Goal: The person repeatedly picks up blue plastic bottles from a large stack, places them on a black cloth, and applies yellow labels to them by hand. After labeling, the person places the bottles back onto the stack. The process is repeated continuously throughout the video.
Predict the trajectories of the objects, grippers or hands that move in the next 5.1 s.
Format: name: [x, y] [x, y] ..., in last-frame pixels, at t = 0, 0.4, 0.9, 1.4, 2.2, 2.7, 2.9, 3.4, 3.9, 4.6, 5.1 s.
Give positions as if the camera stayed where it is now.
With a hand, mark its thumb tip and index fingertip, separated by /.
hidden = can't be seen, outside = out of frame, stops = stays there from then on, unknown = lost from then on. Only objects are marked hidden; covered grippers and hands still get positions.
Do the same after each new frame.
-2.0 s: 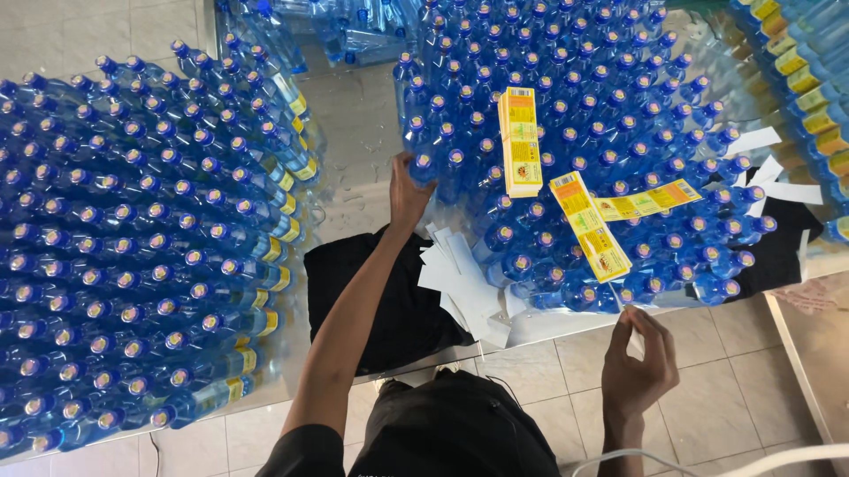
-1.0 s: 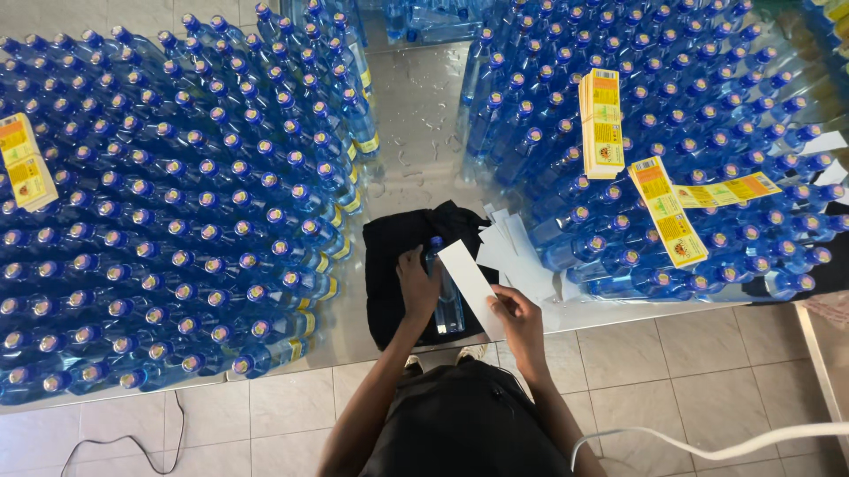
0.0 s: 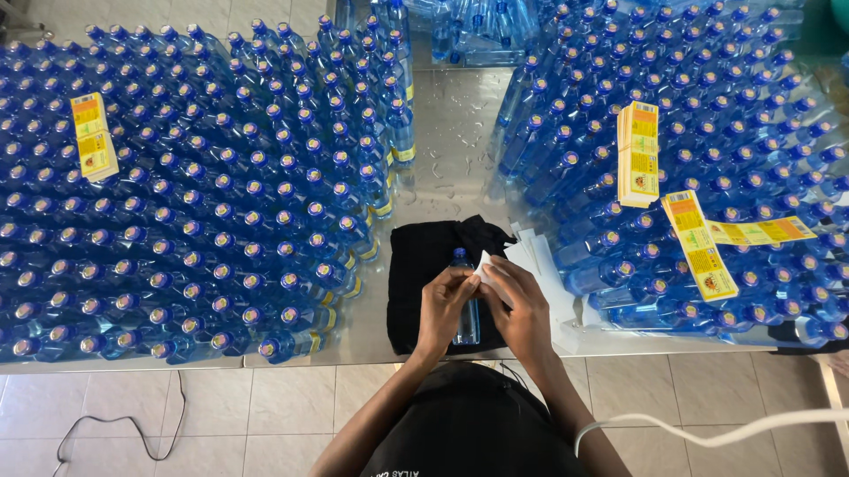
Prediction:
yellow label: [486, 272] [488, 274] [482, 265] [476, 264] [511, 294] [520, 302] [525, 306] [627, 328] [534, 286] [458, 310] [465, 320]
white label backing strip: hidden hidden [520, 269] [504, 282] hidden hidden hidden [518, 266] hidden hidden hidden
left hand: [478, 278]/[481, 276] [489, 275]/[494, 275] [459, 267]/[465, 266] [458, 255]/[461, 251] [474, 295]/[488, 281] [508, 286]/[515, 286] [510, 278]/[518, 283] [486, 231]/[489, 237] [496, 264]/[509, 284] [450, 311]/[451, 319] [456, 320]/[447, 331]
right hand: [481, 285]/[483, 267] [490, 283]/[491, 268] [542, 275]/[535, 276] [552, 294]/[554, 284] [534, 290]/[532, 283] [522, 298]/[518, 289] [532, 302]/[530, 293] [674, 358]/[674, 349] [552, 329]/[542, 319] [508, 330]/[497, 319] [498, 322]/[501, 332]

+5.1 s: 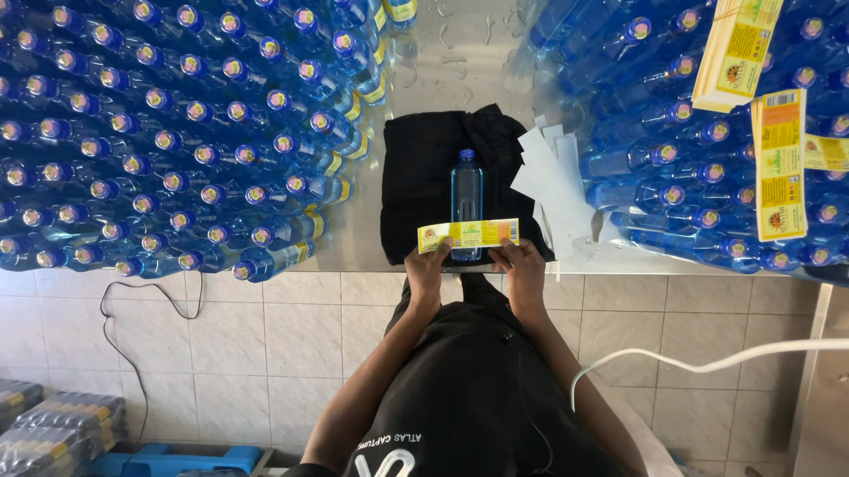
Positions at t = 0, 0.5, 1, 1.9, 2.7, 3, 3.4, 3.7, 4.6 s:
blue plastic bottle: [467, 207] [467, 207] [467, 207] [467, 207] [457, 199] [477, 184] [497, 217] [493, 270] [414, 52]
yellow label: [467, 235] [466, 237] [466, 239] [456, 230] [443, 225] [454, 216] [465, 234] [454, 260] [411, 79]
left hand: [456, 237]/[446, 247] [454, 239]/[445, 243] [454, 238]/[445, 243] [450, 232]/[442, 235] [438, 229]/[425, 226] [432, 252]/[412, 221] [482, 266]/[453, 216] [474, 275]/[459, 233] [404, 254]/[384, 226]
right hand: [504, 237]/[506, 247] [502, 241]/[503, 247] [501, 242]/[503, 248] [463, 247]/[474, 220] [447, 232]/[456, 215] [450, 233]/[460, 202] [459, 264]/[462, 207] [461, 254]/[448, 206] [403, 71]/[423, 35]

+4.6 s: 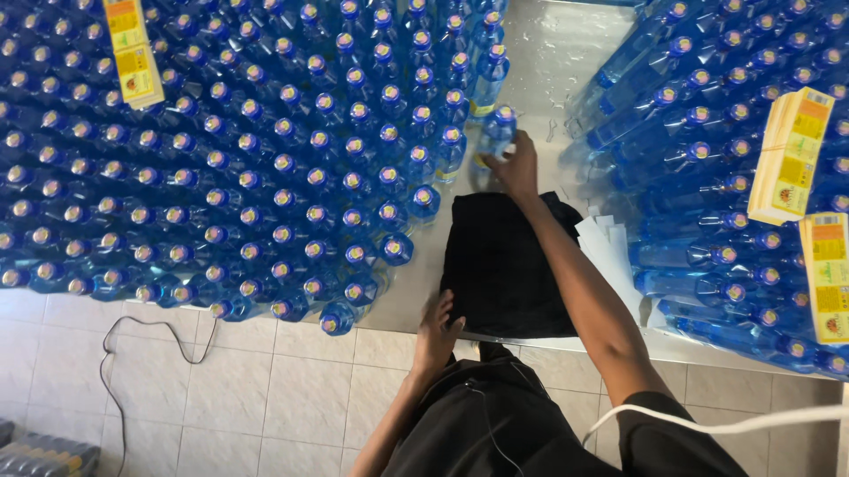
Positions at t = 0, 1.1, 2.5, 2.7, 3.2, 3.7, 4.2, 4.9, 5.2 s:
blue plastic bottle: hidden [633, 126] [536, 283] stops
yellow label: hidden [838, 268] [682, 271] [614, 279] [596, 285] [596, 296] [597, 296] [576, 283] [583, 299]
white label backing strip: hidden hidden hidden hidden hidden hidden hidden [612, 323] [615, 285]
left hand: [465, 318]/[444, 289] [602, 185]/[606, 147] [556, 258]/[526, 236] [579, 266]/[587, 259] [572, 279]/[577, 279] [587, 283]/[586, 276] [590, 289]/[591, 281] [559, 255]/[557, 241] [593, 288]/[587, 244]
right hand: [481, 157]/[502, 131] [803, 316]/[824, 303] [703, 322]/[711, 303] [645, 320]/[647, 301] [594, 304]/[623, 283] [584, 309]/[612, 282] [601, 309]/[614, 289] [624, 335]/[622, 331] [634, 306]/[635, 288]

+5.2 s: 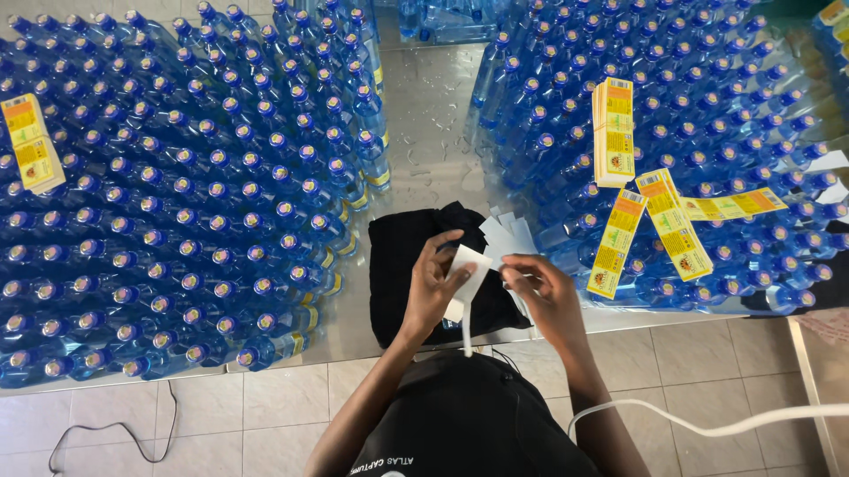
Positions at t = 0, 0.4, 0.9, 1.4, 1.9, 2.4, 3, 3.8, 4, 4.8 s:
yellow label: [466, 281] [471, 278] [482, 279] [502, 301] [617, 330] [449, 303] [449, 298] [454, 307] stops
left hand: [472, 270]/[459, 233] [446, 268]/[438, 251] [478, 291]/[479, 265] [482, 270]/[490, 271] [466, 215]/[469, 212] [412, 313]/[448, 283] [437, 298]/[434, 296] [434, 311]/[413, 302] stops
right hand: [505, 276]/[505, 261] [504, 267]/[499, 269] [489, 282]/[483, 280] [507, 287]/[501, 285] [654, 346]/[650, 342] [491, 337]/[475, 336] [504, 311]/[492, 303] [479, 302]/[482, 309] [479, 303]/[482, 309] [472, 305]/[477, 307]

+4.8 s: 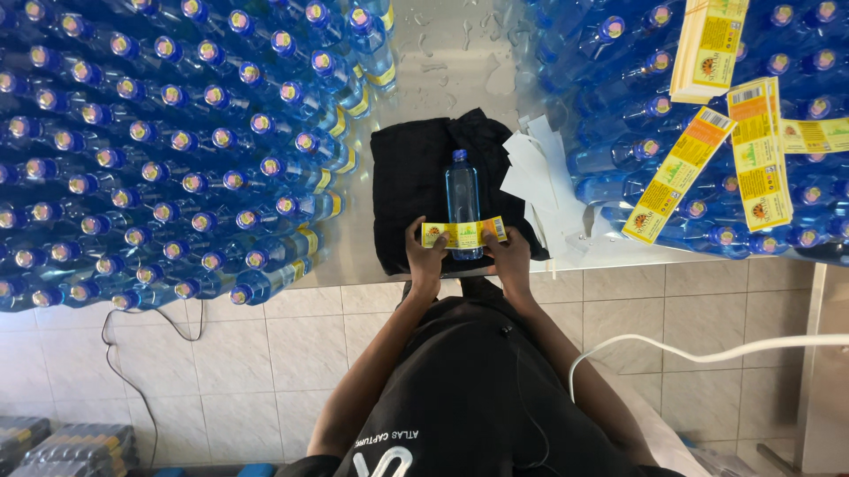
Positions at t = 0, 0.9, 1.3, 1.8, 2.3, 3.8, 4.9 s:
blue plastic bottle: [463, 205] [455, 197] [464, 181] [483, 225] [430, 151] [397, 23] [397, 23]
yellow label: [463, 235] [445, 222] [445, 214] [456, 240] [412, 154] [403, 48] [403, 48]
yellow label: [679, 175] [679, 175] [679, 175] [679, 175] [679, 175] [679, 175] [767, 153]
left hand: [447, 233]/[422, 216] [443, 223]/[415, 204] [432, 245]/[401, 216] [473, 260]/[445, 222] [429, 243]/[383, 203] [530, 209]/[528, 167] outside
right hand: [486, 229]/[491, 230] [446, 217]/[456, 206] [445, 221]/[456, 193] [454, 268]/[457, 211] [418, 174]/[426, 154] [589, 279]/[565, 189] [767, 211]/[771, 198]

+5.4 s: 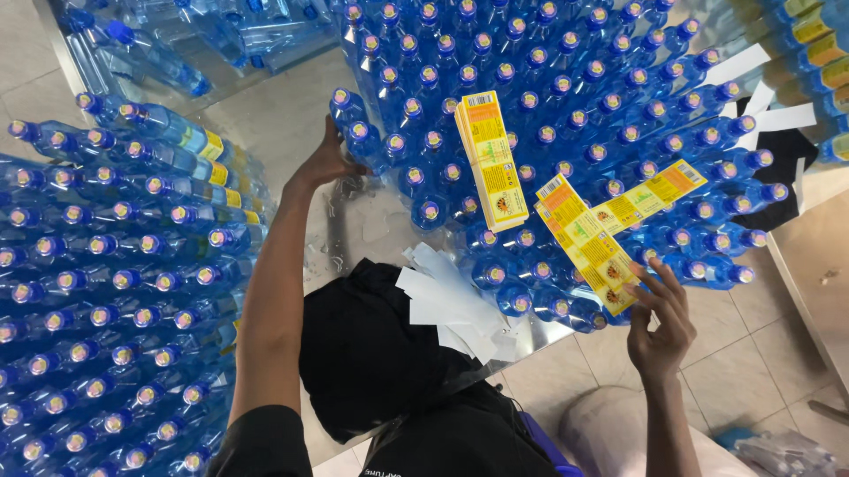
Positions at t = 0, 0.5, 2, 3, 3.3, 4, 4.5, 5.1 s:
yellow label: [592, 249] [591, 248] [407, 371] [338, 413] [338, 421] [361, 402] [361, 435] [391, 396]
blue plastic bottle: [349, 122] [363, 178] [386, 351] stops
left hand: [376, 173]/[338, 104] [374, 214]/[349, 149] [376, 373]/[358, 354] [331, 429]/[340, 414] [332, 429]/[345, 420] [332, 416]/[342, 410] [327, 396]/[331, 385] [335, 426]/[363, 386]
right hand: [644, 298]/[628, 288] [612, 302]/[612, 284] [457, 383]/[453, 384] [343, 432]/[331, 418] [349, 433]/[336, 420] [412, 371]/[409, 379] [412, 400]/[407, 377] [407, 376]/[409, 373]

